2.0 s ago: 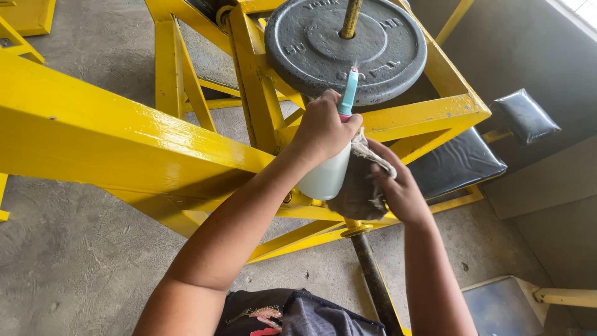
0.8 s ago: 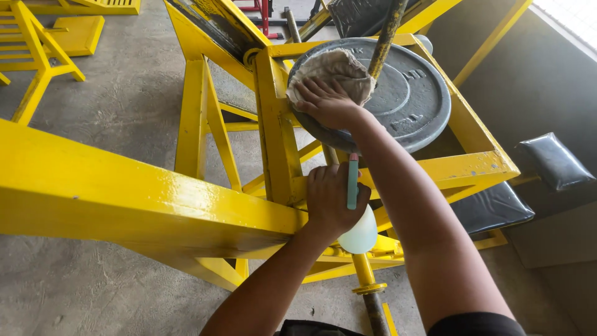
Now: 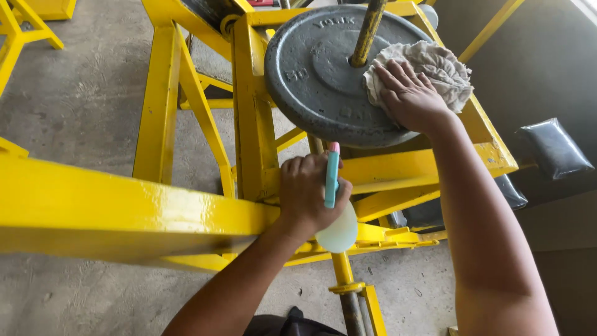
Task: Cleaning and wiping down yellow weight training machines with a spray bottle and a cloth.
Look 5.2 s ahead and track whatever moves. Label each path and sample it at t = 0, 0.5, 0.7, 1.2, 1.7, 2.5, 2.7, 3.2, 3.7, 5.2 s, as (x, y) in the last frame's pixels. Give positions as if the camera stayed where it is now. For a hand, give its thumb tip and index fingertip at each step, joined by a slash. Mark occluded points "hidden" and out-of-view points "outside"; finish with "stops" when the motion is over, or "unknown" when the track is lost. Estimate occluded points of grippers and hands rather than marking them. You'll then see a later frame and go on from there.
spray bottle with teal trigger head: (336, 210) (338, 207) (338, 209) (336, 211) (333, 215) (339, 211) (339, 214) (326, 219) (317, 268) outside
light gray cleaning cloth: (424, 79) (405, 30) (422, 42) (420, 93) (343, 99) (348, 21) (327, 23) (303, 98) (345, 207) outside
left hand: (341, 178)/(334, 161) (343, 178)/(334, 154) (344, 177)/(335, 155) (343, 176)/(330, 150) (342, 181)/(335, 148) (348, 184)/(337, 154) (351, 186)/(337, 156) (336, 191)/(324, 153) (324, 243)/(326, 222) outside
right hand: (385, 101)/(375, 76) (371, 40)/(364, 23) (383, 34)/(383, 17) (381, 97)/(397, 71) (316, 129)/(306, 100) (309, 15)/outside (284, 42)/(283, 21) (302, 106)/(296, 107) (324, 221)/(345, 176) (15, 285)/outside

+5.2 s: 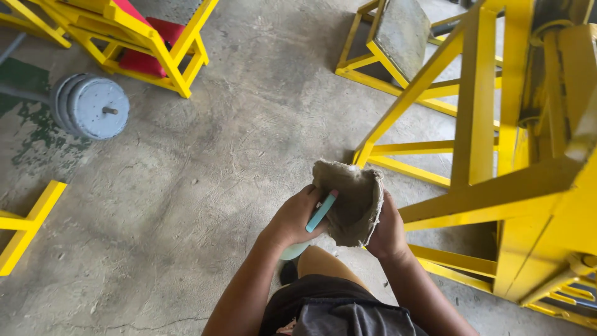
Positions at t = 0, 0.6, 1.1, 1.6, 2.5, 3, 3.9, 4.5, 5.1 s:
spray bottle with teal trigger head: (306, 231) (319, 138) (339, 98) (358, 42) outside outside outside outside outside
light gray cleaning cloth: (350, 201) (367, 111) (503, 51) (488, 51) (488, 31) (489, 34) outside (535, 31) outside
left hand: (327, 225)/(323, 199) (339, 135)/(342, 110) (359, 92)/(365, 81) (375, 41)/(386, 36) outside outside outside outside (580, 1)/outside
right hand: (382, 189)/(353, 179) (393, 96)/(367, 88) (458, 53)/(478, 43) (471, 46)/(499, 24) (503, 11)/(500, 33) (505, 14)/(495, 32) outside (516, 30)/(538, 30) outside

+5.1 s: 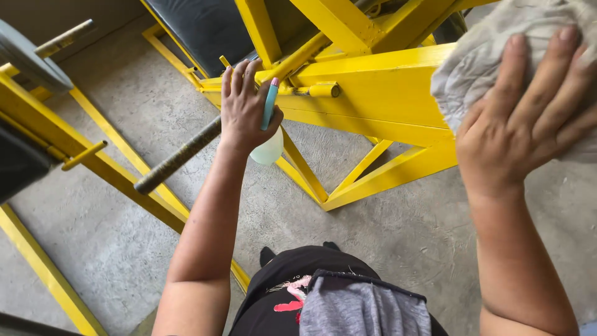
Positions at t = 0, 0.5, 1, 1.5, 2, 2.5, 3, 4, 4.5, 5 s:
spray bottle with teal trigger head: (267, 133) (241, 124) (241, 133) (243, 133) (249, 131) (251, 131) (252, 131) (324, 219) (314, 233) (318, 231)
light gray cleaning cloth: (513, 70) (359, 50) (337, 53) (489, 77) (324, 48) (306, 52) (301, 57) (398, 163) (359, 182) (340, 186)
left hand: (274, 111)/(272, 83) (258, 110)/(260, 77) (259, 116)/(259, 81) (260, 114)/(255, 74) (266, 116)/(247, 75) (268, 121)/(249, 75) (268, 120)/(248, 75) (334, 209)/(333, 193) (322, 225)/(316, 209) (326, 226)/(323, 209)
right hand: (493, 98)/(512, 52) (314, 74)/(317, 60) (306, 84)/(308, 80) (462, 61)/(483, 32) (300, 33)/(301, 39) (266, 62)/(270, 69) (277, 65)/(280, 56) (393, 185)/(377, 162) (349, 192)/(348, 183) (341, 204)/(336, 193)

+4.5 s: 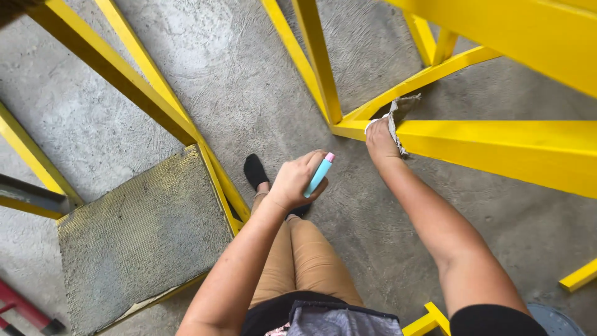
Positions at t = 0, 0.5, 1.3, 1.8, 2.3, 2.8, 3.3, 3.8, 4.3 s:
spray bottle with teal trigger head: (311, 189) (317, 184) (374, 217) (333, 232) (264, 243) (70, 228) (28, 154) (50, 103) (65, 106)
light gray cleaning cloth: (392, 124) (364, 119) (554, 192) (399, 140) (376, 181) outside (42, 20) outside outside
left hand: (326, 183)/(325, 158) (331, 180)/(334, 157) (395, 211)/(405, 185) (353, 225)/(358, 197) (275, 218)/(259, 195) (56, 193)/(15, 167) (20, 124)/outside (43, 73)/outside (61, 73)/(0, 9)
right hand: (373, 133)/(377, 120) (356, 142)/(356, 127) outside (441, 125)/(417, 114) (411, 160)/(363, 139) outside outside outside outside

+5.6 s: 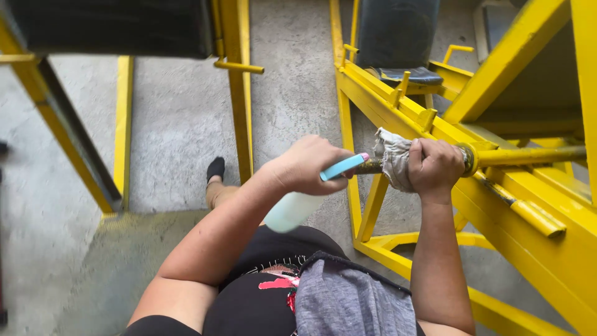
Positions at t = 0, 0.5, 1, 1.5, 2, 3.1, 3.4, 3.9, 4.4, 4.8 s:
spray bottle with teal trigger head: (303, 201) (279, 154) (267, 71) (345, 16) outside outside outside outside outside outside
light gray cleaning cloth: (396, 159) (366, 153) (327, 144) (487, 70) outside outside outside outside outside outside
left hand: (342, 183)/(348, 173) (301, 170)/(321, 154) (290, 81)/(310, 70) (371, 23)/(390, 18) (486, 1)/outside outside outside outside outside outside
right hand: (416, 142)/(418, 150) (388, 140)/(387, 151) (353, 141)/(341, 151) (515, 67)/(527, 66) outside outside outside outside outside (587, 29)/outside

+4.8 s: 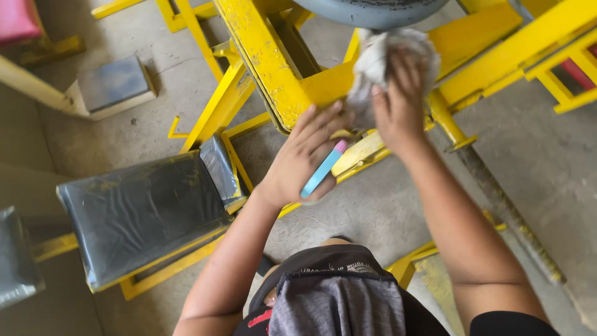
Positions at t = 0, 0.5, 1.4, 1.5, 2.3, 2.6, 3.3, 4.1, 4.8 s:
spray bottle with teal trigger head: (311, 187) (269, 206) (333, 178) (336, 176) (313, 189) (282, 208) (281, 220) (276, 214) (272, 218)
light gray cleaning cloth: (390, 73) (355, 164) (379, 114) (395, 104) (378, 130) (365, 167) (323, 178) (332, 165) (326, 168)
left hand: (331, 177)/(345, 134) (285, 201)/(293, 184) (345, 173)/(346, 154) (347, 172)/(348, 154) (323, 187)/(325, 167) (299, 201)/(301, 180) (297, 218)/(301, 198) (287, 207)/(285, 189) (283, 212)/(282, 194)
right hand: (376, 86)/(384, 56) (382, 157)/(372, 146) (384, 117)/(381, 122) (384, 119)/(392, 103) (370, 149)/(366, 138) (367, 163)/(366, 164) (329, 191)/(332, 181) (323, 177)/(322, 160) (318, 180)/(313, 170)

